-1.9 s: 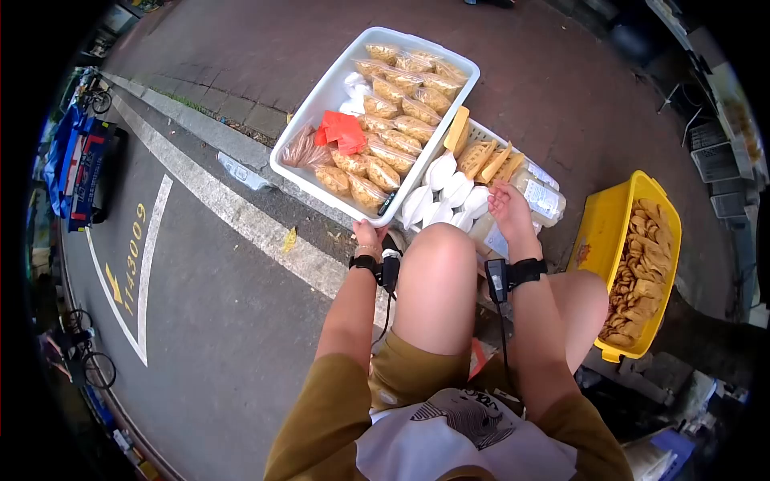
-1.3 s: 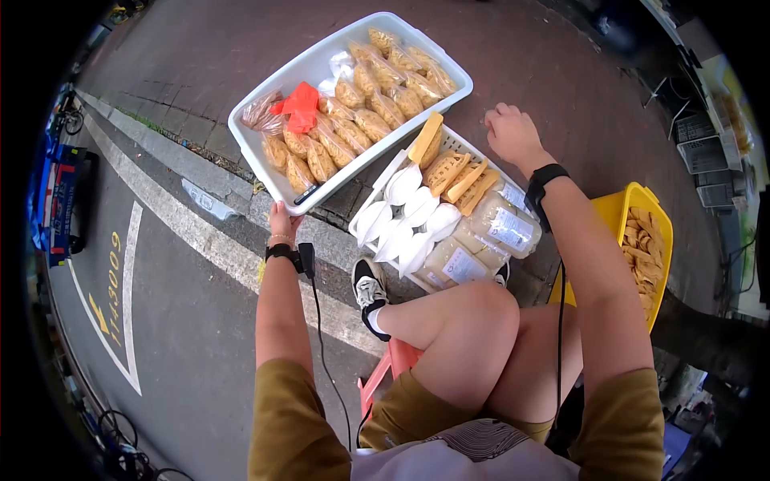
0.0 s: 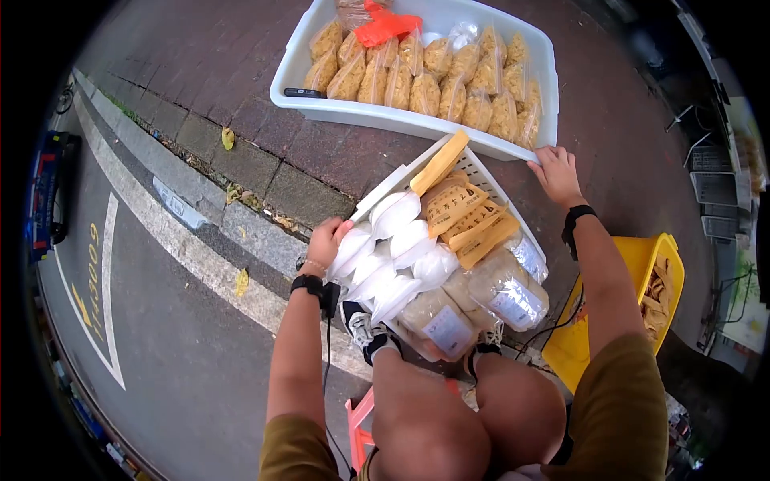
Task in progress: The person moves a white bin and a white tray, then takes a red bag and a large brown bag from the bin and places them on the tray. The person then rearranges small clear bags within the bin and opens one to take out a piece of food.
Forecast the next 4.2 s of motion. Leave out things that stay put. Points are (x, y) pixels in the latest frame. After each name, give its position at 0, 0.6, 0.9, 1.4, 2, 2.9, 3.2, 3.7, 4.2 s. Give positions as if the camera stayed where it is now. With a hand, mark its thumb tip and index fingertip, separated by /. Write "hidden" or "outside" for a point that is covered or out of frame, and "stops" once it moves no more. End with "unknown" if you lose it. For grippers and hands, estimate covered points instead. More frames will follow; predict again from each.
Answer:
large white plastic bin: (419, 75) (550, 164) (555, 170) (555, 170) (555, 170) (555, 170) (565, 170) (544, 178) (513, 202)
white tray of packaged goods: (436, 250) (440, 250) (435, 251) (396, 217) (312, 159) (307, 151) stops
left hand: (349, 221)/(340, 228) (336, 235)/(328, 250) (309, 276)/(323, 278) (295, 260)/(303, 253) (314, 260)/(314, 256) (609, 414)/(610, 413) (562, 357)/(562, 348) (568, 330)/(569, 325) (527, 338)/(527, 326)
right hand: (533, 161)/(538, 151) (568, 283)/(570, 285) (504, 296)/(502, 288) (480, 241)/(467, 237) (517, 295)/(513, 266) (611, 390)/(608, 374) (572, 315)/(585, 305) (516, 318)/(535, 300) (536, 336)/(553, 320)

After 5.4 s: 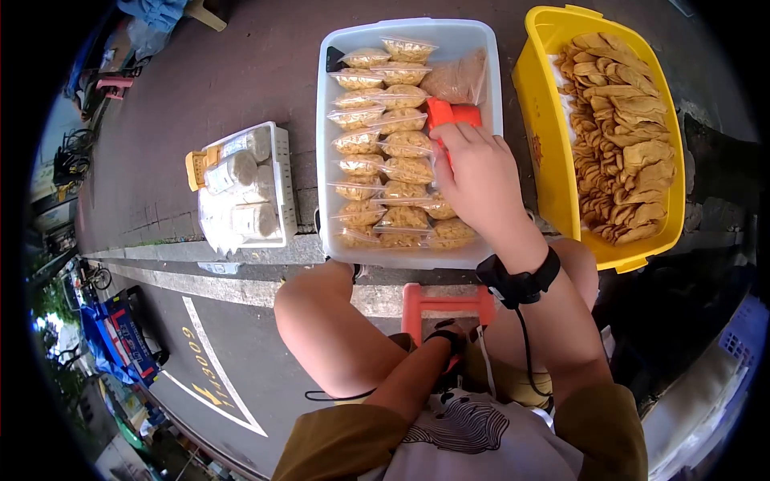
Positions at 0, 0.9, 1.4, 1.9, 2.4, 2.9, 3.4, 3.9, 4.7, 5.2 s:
red bag bunched with clear bags: (452, 117) (452, 117) (452, 117) (456, 118) (463, 128) (457, 137) (447, 141) (466, 144) (342, 127) (205, 209)
left hand: (454, 347)/(448, 337) (436, 274)/(440, 274) (372, 322)/(378, 329) (379, 171)/(384, 165) (349, 140)/(358, 136) (356, 139)/(367, 136) (350, 137)/(361, 133) (344, 133)/(356, 128) (307, 151)/(318, 127) (191, 222)/(194, 206)
right hand: (442, 160)/(444, 146) (425, 203)/(422, 199) (424, 279)/(421, 279) (428, 143)/(433, 140) (449, 150)/(441, 105) (455, 145)/(453, 130) (453, 158)/(443, 120) (445, 154)/(458, 137) (330, 171)/(322, 119) (276, 201)/(273, 161)

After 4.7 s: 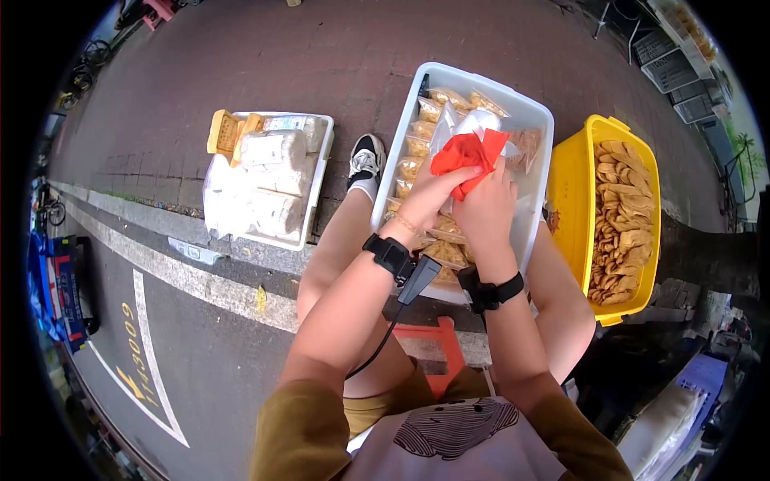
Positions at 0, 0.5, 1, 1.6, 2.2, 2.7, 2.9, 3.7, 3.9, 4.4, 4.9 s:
red bag bunched with clear bags: (467, 156) (249, 173) (267, 192) (237, 225) stops
large clear bag of brown grain: (525, 147) (525, 147) (525, 147) (515, 146) (515, 152) (543, 202) (552, 254) (229, 189) (254, 190) (259, 192) (261, 196)
left hand: (479, 167)/(472, 149) (225, 181)/(235, 164) (255, 196)/(251, 198) (214, 188)/(214, 190) (200, 169)/(202, 165) (491, 276)/(455, 194) (523, 307)/(480, 223) (215, 189)/(221, 181) (249, 188)/(247, 181) (258, 190)/(225, 211) (238, 205)/(227, 210)
right hand: (457, 191)/(480, 145) (384, 196)/(403, 156) (456, 204)/(470, 184) (526, 147)/(534, 150) (525, 165)/(527, 167) (608, 182)/(609, 193) (614, 374)/(591, 360) (523, 305)/(515, 279) (520, 292)/(508, 269) (480, 297)/(471, 281) (481, 287)/(470, 280)

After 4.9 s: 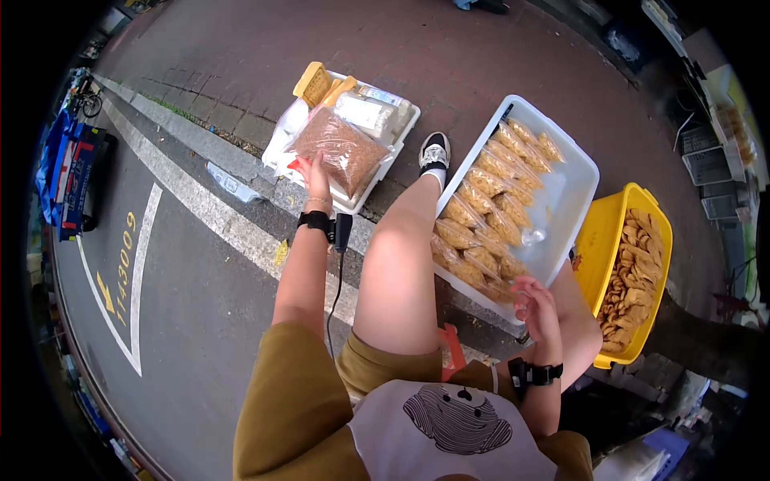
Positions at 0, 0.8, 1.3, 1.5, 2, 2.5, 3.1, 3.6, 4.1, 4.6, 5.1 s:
crumpled clear plastic wad: (534, 237) (534, 237) (519, 241) (545, 232) (641, 276) (641, 276) hidden hidden hidden hidden hidden
small clear bag of yellow snacks: (511, 268) (511, 268) (511, 268) (511, 268) (511, 268) (511, 268) (533, 239) (543, 208) stops
small clear bag of yellow snacks: (501, 290) (501, 290) (501, 290) (501, 290) (501, 290) (502, 285) (511, 284) (508, 266) (534, 246) stops
small clear bag of yellow snacks: (482, 260) (482, 260) (482, 260) (482, 260) (482, 260) (482, 260) (482, 260) (482, 260) (480, 257) (518, 262) (513, 282)
small clear bag of yellow snacks: (473, 273) (473, 273) (473, 273) (473, 273) (473, 273) (473, 273) (473, 273) (473, 273) (473, 273) (479, 278) (486, 283)
left hand: (316, 149)/(297, 152) (485, 298)/(485, 277) (496, 280)/(495, 265) (488, 291)/(490, 276) (473, 287)/(474, 276) (467, 285)/(470, 280) (470, 287)/(472, 270) (470, 286)/(473, 269) (462, 272)/(463, 258) (484, 262)/(467, 231) (477, 282)/(492, 267)
right hand: (529, 281)/(520, 275) (521, 269)/(517, 270) (525, 224)/(523, 224) (562, 229)/(558, 226) (525, 285)/(525, 278) (517, 288)/(517, 284) (514, 288)/(521, 288) (505, 271)/(504, 271) (481, 274)/(491, 258) (548, 263)/(552, 260) (523, 279)/(530, 276)

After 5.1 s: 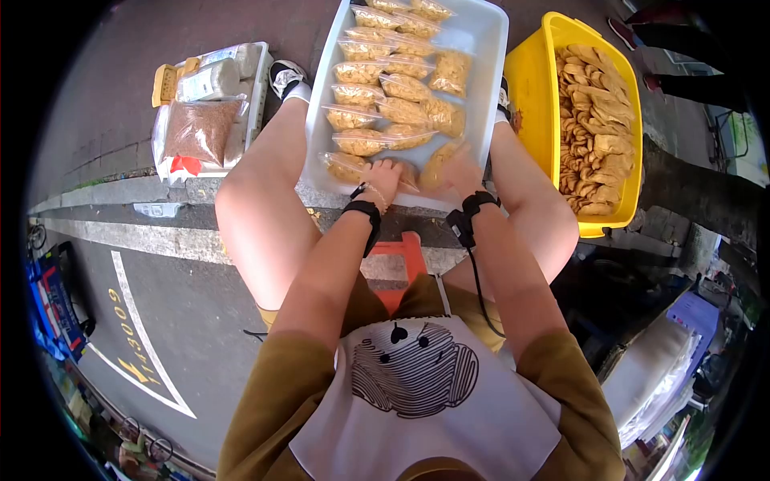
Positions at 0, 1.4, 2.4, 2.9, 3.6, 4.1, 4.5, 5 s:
small clear bag of yellow snacks: (442, 166) (449, 147) (437, 166) (445, 166) hidden hidden hidden hidden
small clear bag of yellow snacks: (403, 179) (388, 154) (369, 119) (409, 135) (426, 167) hidden hidden hidden
left hand: (391, 183)/(403, 159) (368, 156)/(371, 145) (347, 117)/(343, 119) (388, 133)/(383, 135) (411, 171)/(407, 166) (417, 255)/(414, 244) (419, 279)/(416, 269) (441, 319)/(441, 308)
right hand: (446, 158)/(456, 153) (453, 146)/(465, 143) (432, 163)/(440, 146) (446, 157)/(454, 150) (452, 150)/(471, 132) (195, 374)/(187, 360) (233, 471)/(218, 462) outside

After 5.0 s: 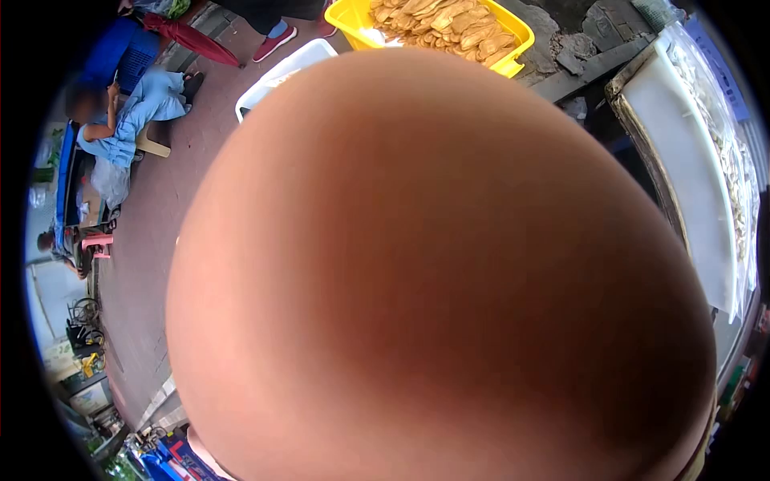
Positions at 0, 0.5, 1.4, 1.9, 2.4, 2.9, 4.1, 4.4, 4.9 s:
small clear bag of yellow snacks: (310, 199) (310, 199) (320, 184) (334, 170) (335, 167) (343, 168) hidden hidden (330, 156)
small clear bag of yellow snacks: (304, 182) (304, 182) (304, 182) (307, 181) (324, 186) (337, 179) hidden hidden hidden
small clear bag of yellow snacks: (331, 155) (331, 155) (331, 155) (331, 155) (331, 155) (331, 155) (306, 187) (316, 185) (321, 192)
left hand: (424, 232)/(425, 227) (270, 172)/(267, 169) (273, 189)/(274, 191) (282, 190)/(284, 187) (317, 186)/(308, 186) (330, 179)/(319, 183) (373, 172)/(360, 165) (349, 187)/(346, 186) (319, 182)/(314, 185)
right hand: (267, 435)/(249, 427) (290, 160)/(292, 157) (331, 173)/(330, 172) (343, 163)/(342, 156) (339, 159)/(333, 153) (348, 169)/(345, 158) (298, 172)/(291, 168) (310, 169)/(305, 167) (316, 190)/(313, 191)

